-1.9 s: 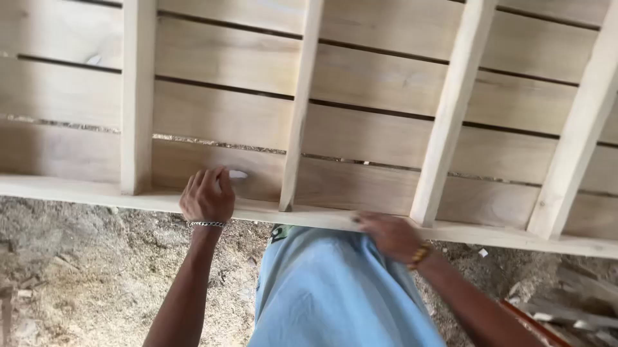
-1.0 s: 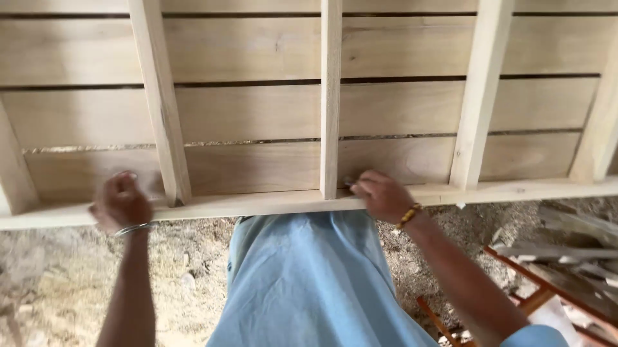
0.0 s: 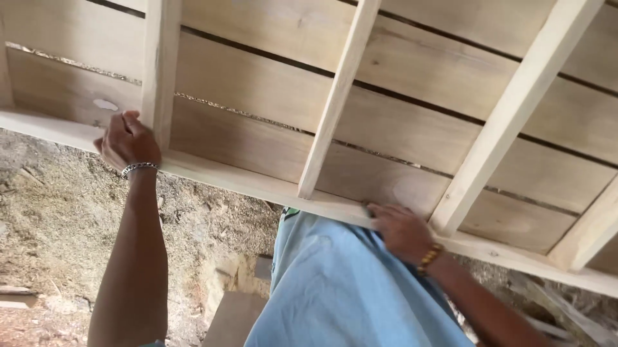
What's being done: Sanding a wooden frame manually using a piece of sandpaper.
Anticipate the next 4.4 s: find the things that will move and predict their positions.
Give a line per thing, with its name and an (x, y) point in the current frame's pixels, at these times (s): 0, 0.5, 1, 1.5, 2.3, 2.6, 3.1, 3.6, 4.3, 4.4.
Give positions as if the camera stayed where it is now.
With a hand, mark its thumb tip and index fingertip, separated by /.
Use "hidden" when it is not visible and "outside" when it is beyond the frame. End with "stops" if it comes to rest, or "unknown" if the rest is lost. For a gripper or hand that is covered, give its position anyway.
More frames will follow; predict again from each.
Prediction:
dark folded sandpaper: (369, 208) (339, 200) (332, 187) (403, 157) (428, 175) (427, 184) (413, 177) (391, 176) (386, 173) (394, 174)
left hand: (121, 114)/(134, 118) (126, 114)/(139, 118) (119, 96)/(129, 95) (410, 165)/(412, 158) (424, 183)/(428, 178) (427, 184)/(417, 189) (420, 182)/(413, 184) (429, 193)/(416, 196) (419, 192)/(417, 196) (435, 190)/(429, 193)
right hand: (370, 223)/(368, 215) (350, 211)/(345, 213) (340, 204)/(338, 194) (438, 176)/(424, 170) (548, 207)/(536, 205) (542, 199)/(531, 198) (529, 196)/(517, 201) (528, 198)/(513, 202) (535, 201)/(516, 201) (531, 198)/(512, 202)

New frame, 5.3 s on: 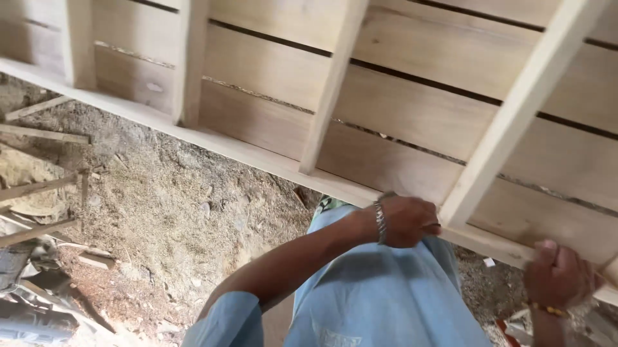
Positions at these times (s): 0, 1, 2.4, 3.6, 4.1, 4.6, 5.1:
dark folded sandpaper: (389, 198) hidden (529, 240) (526, 224) (534, 231) (552, 231) (547, 228)
left hand: (434, 231)/(429, 232) (290, 182)/(303, 184) (579, 267)/(570, 266) (563, 257)/(561, 253) (583, 258)/(569, 256) (599, 260)/(579, 255) (597, 260)/(569, 261)
right hand: (552, 251)/(545, 252) (539, 252)/(537, 246) outside outside outside outside outside

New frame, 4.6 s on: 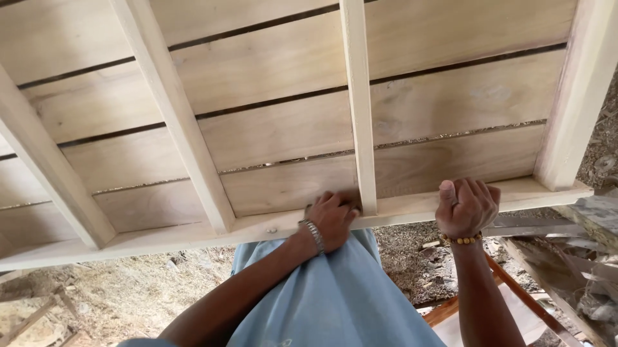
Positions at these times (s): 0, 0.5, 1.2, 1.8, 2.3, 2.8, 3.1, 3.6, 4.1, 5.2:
dark folded sandpaper: (311, 208) (309, 207) (275, 216) (321, 205) (347, 191) (319, 182) (302, 177) (290, 179) (274, 183) (275, 206)
left hand: (350, 214)/(348, 213) (351, 214)/(346, 220) (278, 227)/(276, 220) (325, 210)/(324, 211) (343, 201)/(345, 200) (360, 178)/(363, 173) (307, 181)/(311, 179) (295, 186)/(302, 184) (265, 164)/(278, 162) (208, 213)/(203, 204)
right hand: (448, 178)/(449, 196) (445, 177)/(447, 195) (451, 178)/(452, 194) (449, 175)/(453, 190) (464, 169)/(464, 185) (475, 155)/(476, 168) (461, 154)/(463, 168) (465, 131)/(469, 151) (291, 177)/(289, 163) (291, 214)/(290, 213)

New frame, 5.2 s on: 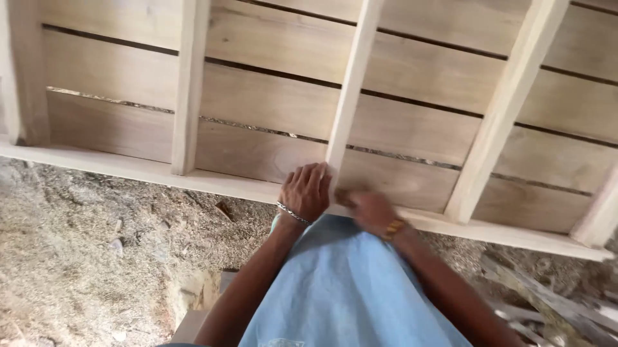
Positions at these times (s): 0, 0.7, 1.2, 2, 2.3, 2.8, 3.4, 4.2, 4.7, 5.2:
dark folded sandpaper: (343, 197) (420, 205) (466, 196) (423, 206) (400, 198) (381, 198) (419, 190) (410, 178) (432, 178) (435, 187)
left hand: (327, 175)/(324, 165) (327, 172)/(324, 165) (333, 169)/(328, 163) (338, 172)/(330, 161) (336, 171)/(328, 162) (338, 171)/(331, 166) (409, 194)/(415, 177) (415, 182)/(403, 186) (433, 185)/(430, 187) (430, 191)/(424, 193)
right hand: (360, 208)/(356, 207) (427, 208)/(422, 208) (407, 214)/(414, 194) (448, 210)/(430, 202) (408, 209)/(401, 204) (394, 207)/(387, 205) (440, 183)/(421, 178) (529, 182)/(518, 186) (542, 180)/(531, 182) (531, 182)/(518, 188)

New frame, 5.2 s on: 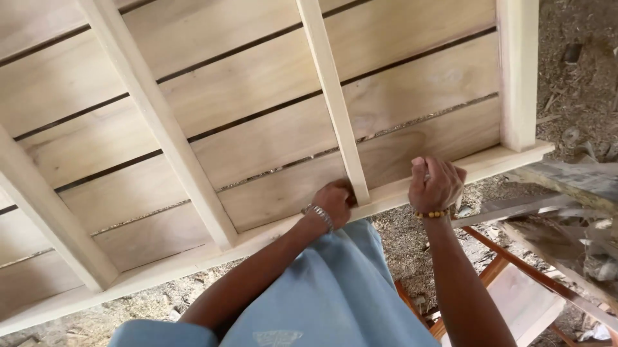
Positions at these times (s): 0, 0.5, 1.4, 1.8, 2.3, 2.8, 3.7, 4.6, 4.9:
dark folded sandpaper: (349, 196) hidden hidden hidden (329, 186) hidden hidden hidden hidden
left hand: (344, 205)/(343, 206) (340, 205)/(339, 205) (306, 189)/(299, 187) (331, 193)/(325, 193) (329, 195)/(329, 195) (303, 195)/(302, 192) (322, 191)/(321, 189) (333, 178)/(332, 179) (284, 187)/(281, 185)
right hand: (422, 154)/(420, 162) (417, 156)/(417, 160) (410, 154)/(408, 158) (416, 164)/(413, 168) (412, 168)/(409, 171) (411, 164)/(408, 169) (417, 150)/(414, 158) (421, 151)/(418, 157) (425, 154)/(420, 162)

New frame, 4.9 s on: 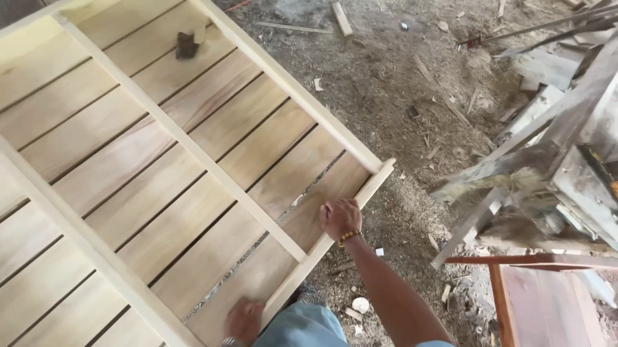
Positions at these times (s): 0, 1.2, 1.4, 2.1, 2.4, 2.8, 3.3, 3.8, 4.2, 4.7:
dark folded sandpaper: hidden (299, 280) (301, 246) (373, 195) (366, 198) (331, 224) (351, 221) (332, 255) (345, 243) (354, 233)
left hand: (262, 306)/(261, 308) (297, 286)/(298, 287) (307, 257)/(305, 252) (374, 201)/(377, 199) (368, 209)/(369, 211) (323, 218)/(329, 218) outside outside outside outside
right hand: (324, 208)/(328, 214) (331, 211)/(335, 216) (349, 205)/(347, 212) (375, 152)/(373, 163) (367, 156)/(368, 166) (342, 182)/(334, 182) (355, 221)/(357, 223) (333, 262)/(334, 263) (350, 244)/(352, 248) (355, 235)/(351, 238)

